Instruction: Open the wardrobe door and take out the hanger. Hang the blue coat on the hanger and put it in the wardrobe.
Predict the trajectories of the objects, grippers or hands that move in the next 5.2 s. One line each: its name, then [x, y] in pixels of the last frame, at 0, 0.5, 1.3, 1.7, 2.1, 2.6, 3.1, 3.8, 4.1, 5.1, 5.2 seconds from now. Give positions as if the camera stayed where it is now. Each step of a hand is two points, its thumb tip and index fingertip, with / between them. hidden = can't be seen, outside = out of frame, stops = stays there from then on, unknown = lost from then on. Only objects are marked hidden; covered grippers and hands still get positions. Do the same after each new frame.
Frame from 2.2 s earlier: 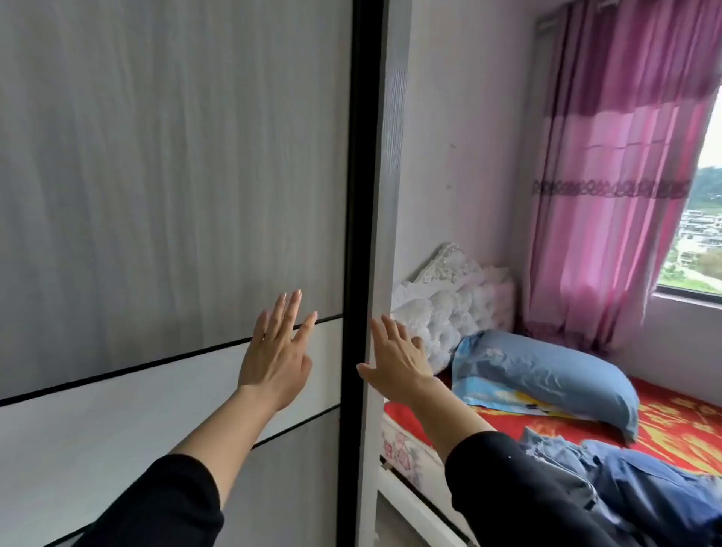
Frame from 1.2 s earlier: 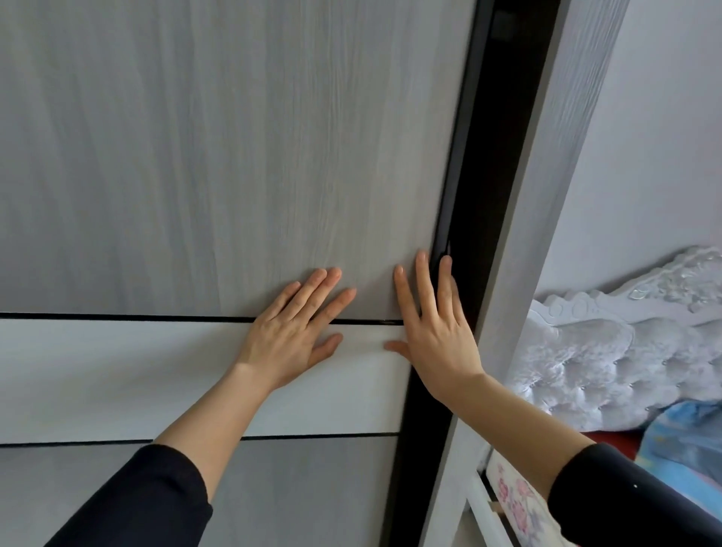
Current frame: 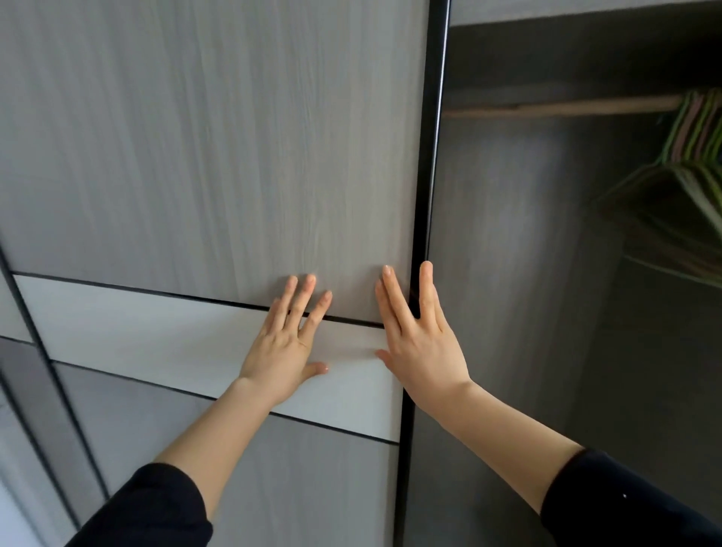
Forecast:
grey sliding wardrobe door: [214, 259] [111, 244] [62, 251] [162, 221] hidden hidden hidden hidden hidden hidden hidden
green hanger: [668, 220] [668, 220] [668, 220] [668, 220] [668, 220] [663, 219] [646, 203] [630, 356] outside hidden hidden
left hand: [329, 375]/[322, 286] [262, 367]/[210, 278] [213, 328]/[172, 264] [359, 271]/[365, 224] [536, 194]/[546, 150] [543, 157]/[555, 109] [550, 154]/[551, 115] [605, 273]/[618, 252] [713, 494]/outside unknown
right hand: [386, 344]/[390, 275] [298, 332]/[277, 276] [237, 305]/[219, 272] [400, 284]/[401, 256] [594, 225]/[597, 200] [678, 167]/[675, 152] [640, 143]/[658, 145] [641, 313]/[643, 325] outside unknown

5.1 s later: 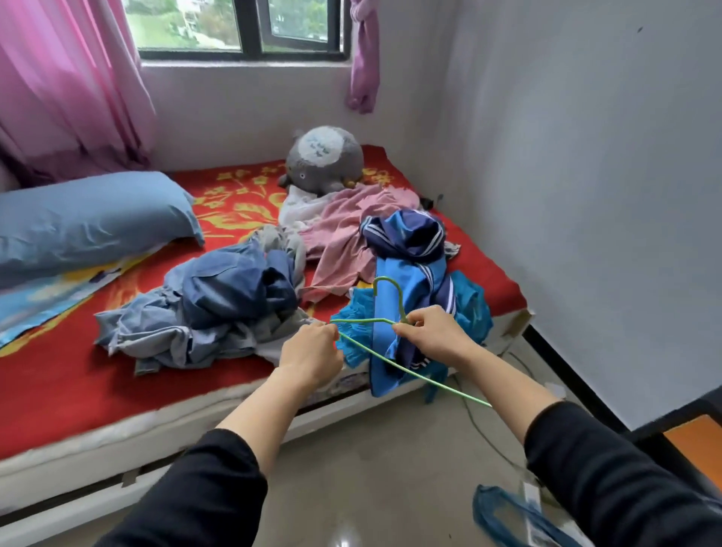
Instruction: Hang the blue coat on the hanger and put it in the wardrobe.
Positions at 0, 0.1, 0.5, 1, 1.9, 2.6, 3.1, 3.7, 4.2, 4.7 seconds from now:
green hanger: [400, 344] [412, 327] [446, 268] [480, 282] [458, 258] [447, 156] [464, 155] [488, 231] [443, 247] [441, 256]
blue jacket with striped navy sleeves: [406, 282] [406, 282] [406, 282] [412, 270] [415, 249] [412, 203] [414, 196] [424, 233] [409, 247] [401, 265]
left hand: [336, 344]/[337, 335] [352, 318]/[353, 311] [386, 257]/[385, 255] [429, 274]/[426, 274] [433, 258]/[435, 258] [402, 154]/[406, 155] [397, 158]/[394, 158] [425, 222]/[428, 220] [400, 283]/[401, 278] [374, 278]/[373, 279]
right hand: [393, 324]/[411, 340] [405, 301]/[429, 314] [438, 235]/[435, 238] [475, 253]/[474, 256] [450, 226]/[453, 218] [435, 136]/[438, 134] [457, 124]/[461, 127] [467, 205]/[470, 207] [424, 241]/[428, 237] [411, 264]/[417, 256]

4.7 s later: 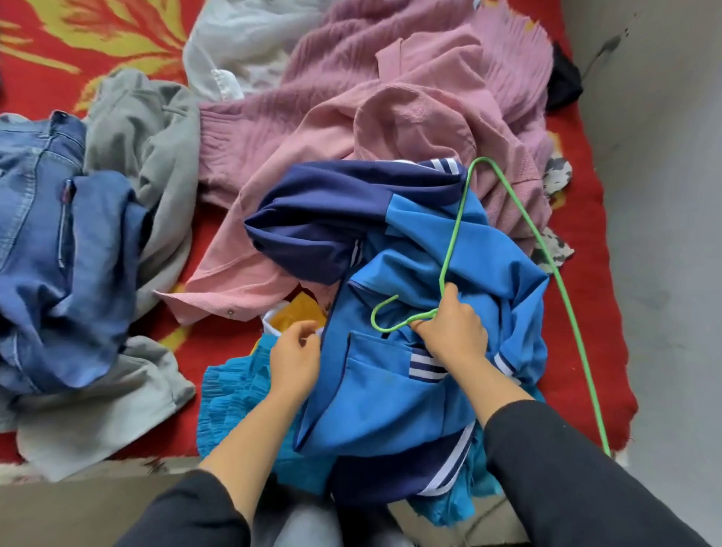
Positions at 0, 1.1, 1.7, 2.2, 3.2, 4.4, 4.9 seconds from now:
green hanger: [508, 305] [570, 299] [479, 290] [379, 347] hidden hidden [222, 427]
blue jacket with striped navy sleeves: [389, 321] [356, 373] [338, 466] hidden hidden hidden hidden
left hand: [313, 334]/[317, 324] [280, 368]/[276, 383] [70, 201]/[154, 205] unknown
right hand: [418, 318]/[445, 297] [482, 276]/[478, 253] [461, 191]/[444, 215] [157, 248]/[89, 306] unknown

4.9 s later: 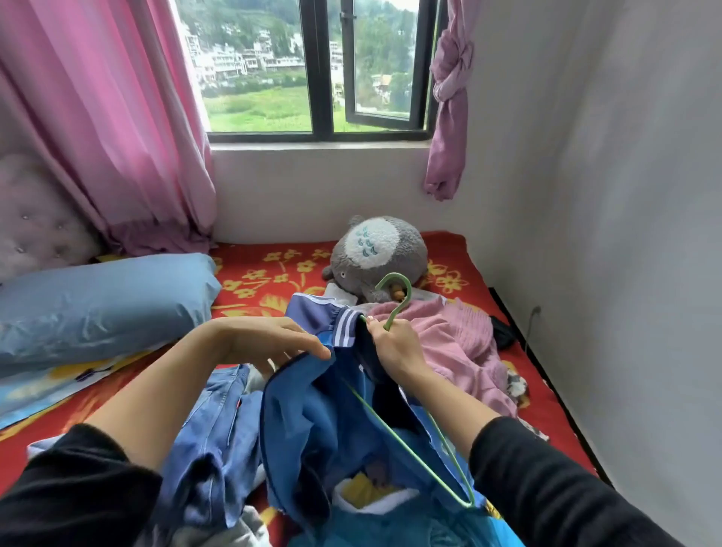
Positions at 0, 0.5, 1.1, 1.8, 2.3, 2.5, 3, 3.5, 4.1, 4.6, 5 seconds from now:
green hanger: [389, 395] [369, 415] [350, 441] [332, 354] [283, 300] [262, 288] outside hidden hidden hidden hidden
blue jacket with striped navy sleeves: [338, 423] [324, 449] [325, 465] [315, 429] [300, 405] [285, 405] outside hidden hidden hidden hidden
left hand: [331, 360]/[317, 376] [294, 357]/[308, 361] [274, 365]/[257, 366] [265, 328]/[265, 322] [218, 315]/[224, 299] [175, 302]/[183, 282] unknown
right hand: [370, 317]/[375, 346] [367, 381]/[346, 383] [372, 415]/[378, 417] [402, 326]/[406, 332] [367, 332]/[355, 314] [351, 261]/[346, 215] [108, 143]/[121, 168] unknown

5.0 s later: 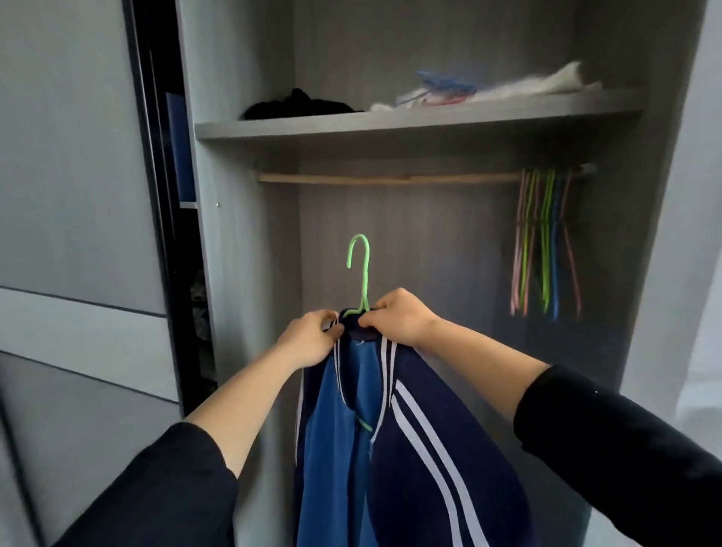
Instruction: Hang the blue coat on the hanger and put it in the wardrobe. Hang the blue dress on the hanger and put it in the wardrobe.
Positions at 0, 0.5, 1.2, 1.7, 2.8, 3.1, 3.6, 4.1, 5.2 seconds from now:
green hanger: [363, 344] [321, 231] [293, 198] [272, 204] hidden hidden hidden hidden hidden
blue jacket with striped navy sleeves: [389, 451] [319, 312] [281, 262] [266, 262] [307, 239] hidden hidden hidden hidden
pale pink hanger: [517, 259] [517, 259] [517, 259] [517, 259] [517, 259] [510, 258] [504, 250] [465, 269] hidden
left hand: [341, 322]/[338, 312] [298, 235]/[295, 222] [269, 181]/[272, 168] [260, 167]/[268, 170] [413, 193]/[422, 180] [426, 188]/[434, 174] [425, 195]/[432, 172] [429, 211]/[434, 182] unknown
right hand: [360, 322]/[382, 324] [318, 233]/[322, 237] [290, 204]/[290, 207] [267, 208]/[267, 215] [443, 222]/[446, 218] [504, 221]/[512, 203] [495, 206]/[503, 211] [464, 223]/[460, 239] unknown

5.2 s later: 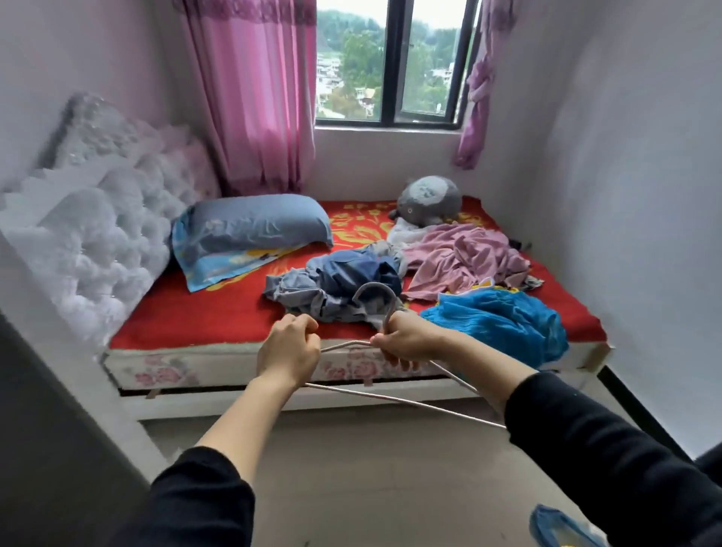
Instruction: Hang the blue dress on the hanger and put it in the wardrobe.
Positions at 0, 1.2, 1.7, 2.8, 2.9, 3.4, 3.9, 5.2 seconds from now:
pale pink hanger: [378, 367] [561, 329] [589, 323] [579, 295] [575, 279] [555, 218] [497, 193] [468, 170]
turquoise blue dress: [496, 324] [496, 324] [493, 312] [521, 288] [528, 281] [509, 228] [479, 216] [459, 249]
left hand: [310, 328]/[317, 323] [503, 288]/[503, 286] [539, 305]/[542, 311] [548, 255]/[555, 254] [545, 241]/[553, 241] [513, 161]/[516, 161] [481, 156]/[484, 159] [456, 160]/[456, 167]
right hand: [374, 336]/[390, 357] [561, 292]/[554, 289] [585, 307]/[595, 307] [585, 265]/[584, 273] [589, 247]/[585, 255] [576, 190]/[574, 199] [506, 169]/[512, 174] [451, 207]/[450, 219]

